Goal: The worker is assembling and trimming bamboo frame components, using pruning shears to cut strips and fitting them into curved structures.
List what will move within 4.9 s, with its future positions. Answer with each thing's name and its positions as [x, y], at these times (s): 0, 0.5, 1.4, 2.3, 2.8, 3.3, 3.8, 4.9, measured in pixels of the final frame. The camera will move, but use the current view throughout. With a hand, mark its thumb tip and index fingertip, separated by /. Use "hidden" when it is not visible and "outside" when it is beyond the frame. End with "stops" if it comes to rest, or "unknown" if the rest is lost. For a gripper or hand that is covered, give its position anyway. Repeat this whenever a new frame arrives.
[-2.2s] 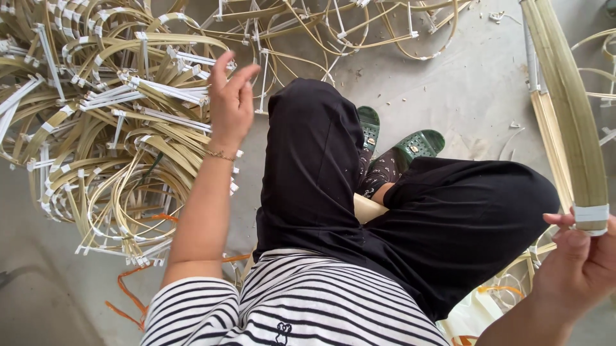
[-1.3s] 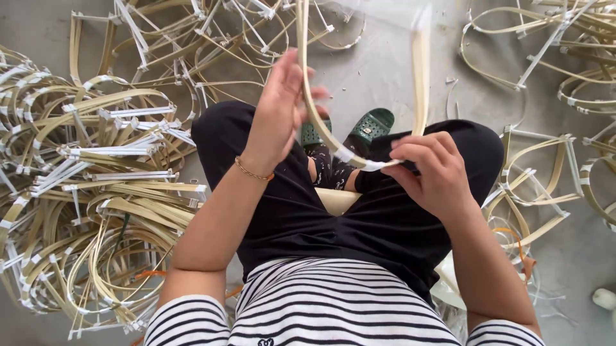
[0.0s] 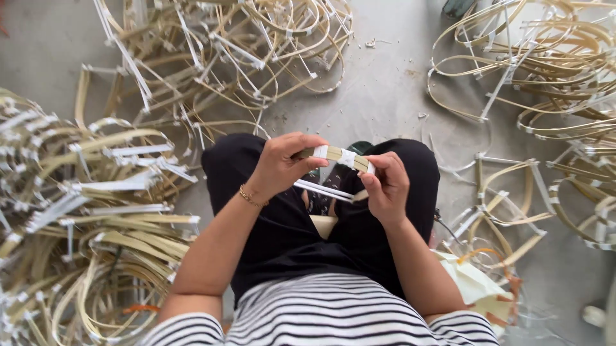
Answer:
U-shaped bamboo frame with white crossbar: [332, 174] [319, 157] [330, 162] [322, 159] [362, 151] [348, 168] [344, 187] [288, 211]
left hand: [326, 166]/[323, 146] [303, 145]/[301, 131] [321, 143]/[326, 114] [296, 144]/[296, 130] [330, 189]/[312, 167] [292, 127]/[290, 108] [290, 129]/[300, 120] [312, 159]/[320, 160]
right hand: [363, 173]/[364, 162] [341, 149]/[350, 123] [385, 154]/[372, 159] [360, 157]/[366, 137] [433, 138]/[407, 144] [422, 171]/[401, 185] [395, 228]/[381, 216] [425, 227]/[442, 212]

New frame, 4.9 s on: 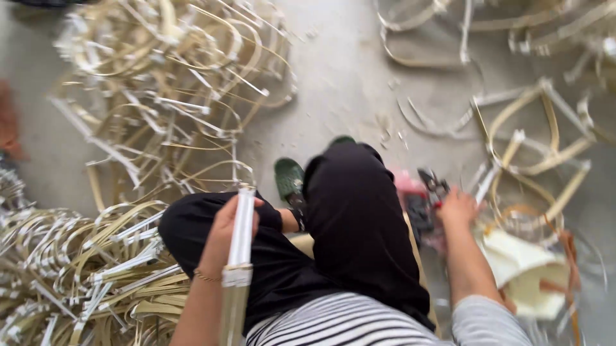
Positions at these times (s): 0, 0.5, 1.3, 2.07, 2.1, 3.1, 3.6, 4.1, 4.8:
U-shaped bamboo frame with white crossbar: [238, 269] [244, 290] outside [266, 343] [266, 344] [300, 287] [306, 281] [143, 113] hidden
red-handled pruning shears: [435, 188] [486, 181] [401, 274] [342, 262] [341, 263] [365, 233] [363, 218] [460, 182] [412, 199]
left hand: [250, 208]/[260, 204] [251, 222]/[266, 218] [279, 273]/[297, 259] [284, 248]/[300, 231] [285, 247]/[301, 230] [337, 214]/[351, 214] [333, 206]/[345, 205] [134, 121]/[144, 125] [218, 201]/[207, 186]
right hand: [440, 210]/[455, 187] [488, 176]/[477, 169] [381, 307]/[372, 272] [366, 302]/[348, 246] [366, 302]/[348, 243] [387, 275]/[374, 216] [378, 244]/[373, 213] [446, 204]/[450, 192] [461, 156]/[492, 144]

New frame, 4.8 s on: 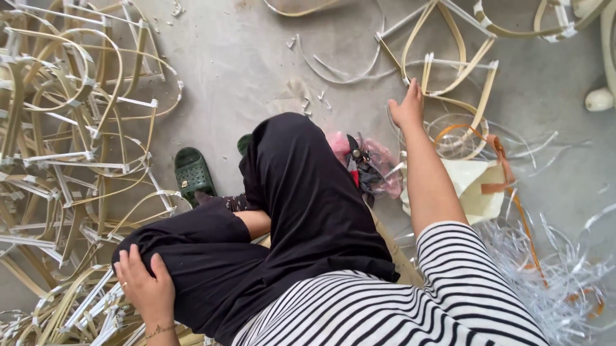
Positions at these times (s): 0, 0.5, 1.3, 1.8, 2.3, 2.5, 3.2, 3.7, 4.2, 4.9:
U-shaped bamboo frame with white crossbar: [446, 50] [412, 60] [224, 240] [223, 238] [143, 260] [230, 268] [236, 261] [234, 243] [231, 243] [228, 256]
left hand: [156, 256]/[136, 246] [170, 238]/[146, 226] [177, 260]/[179, 232] [175, 260]/[178, 234] [165, 295]/[146, 263] outside/[90, 321] [205, 255]/[220, 254] [182, 235]/[202, 233] [178, 236]/[203, 242] [201, 280]/[191, 260]
right hand: [390, 102]/[413, 80] [393, 98]/[398, 95] [222, 220]/[210, 202] [225, 215]/[217, 202] [185, 266]/[168, 245] [227, 255]/[216, 249] [232, 271]/[223, 251] [217, 255]/[199, 228] [216, 242]/[209, 225] [223, 260]/[207, 244]

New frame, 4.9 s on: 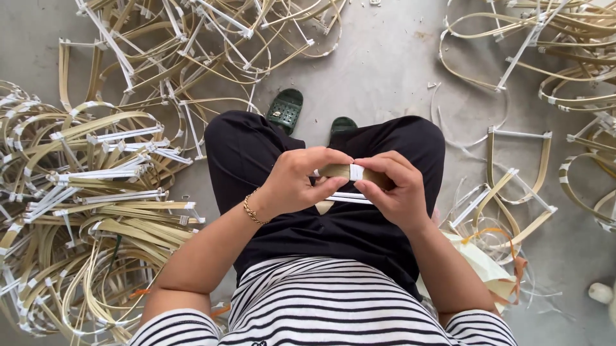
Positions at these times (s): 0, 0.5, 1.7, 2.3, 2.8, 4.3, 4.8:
U-shaped bamboo frame with white crossbar: [348, 184] [358, 140] [356, 173] [347, 171] [420, 168] hidden hidden
U-shaped bamboo frame with white crossbar: [510, 211] [510, 211] [510, 211] [510, 211] [510, 211] [514, 209] [501, 220]
left hand: [346, 182]/[350, 162] [348, 180]/[341, 143] [297, 128]/[299, 118] [290, 124]/[294, 127] [398, 195]/[414, 150] [234, 110]/[223, 109] [227, 113]/[225, 114]
right hand: [357, 182]/[360, 161] [428, 163]/[424, 152] [419, 191]/[398, 206] [396, 215]/[388, 210] [421, 163]/[413, 140] [471, 198]/[485, 200] [456, 203]/[457, 212]

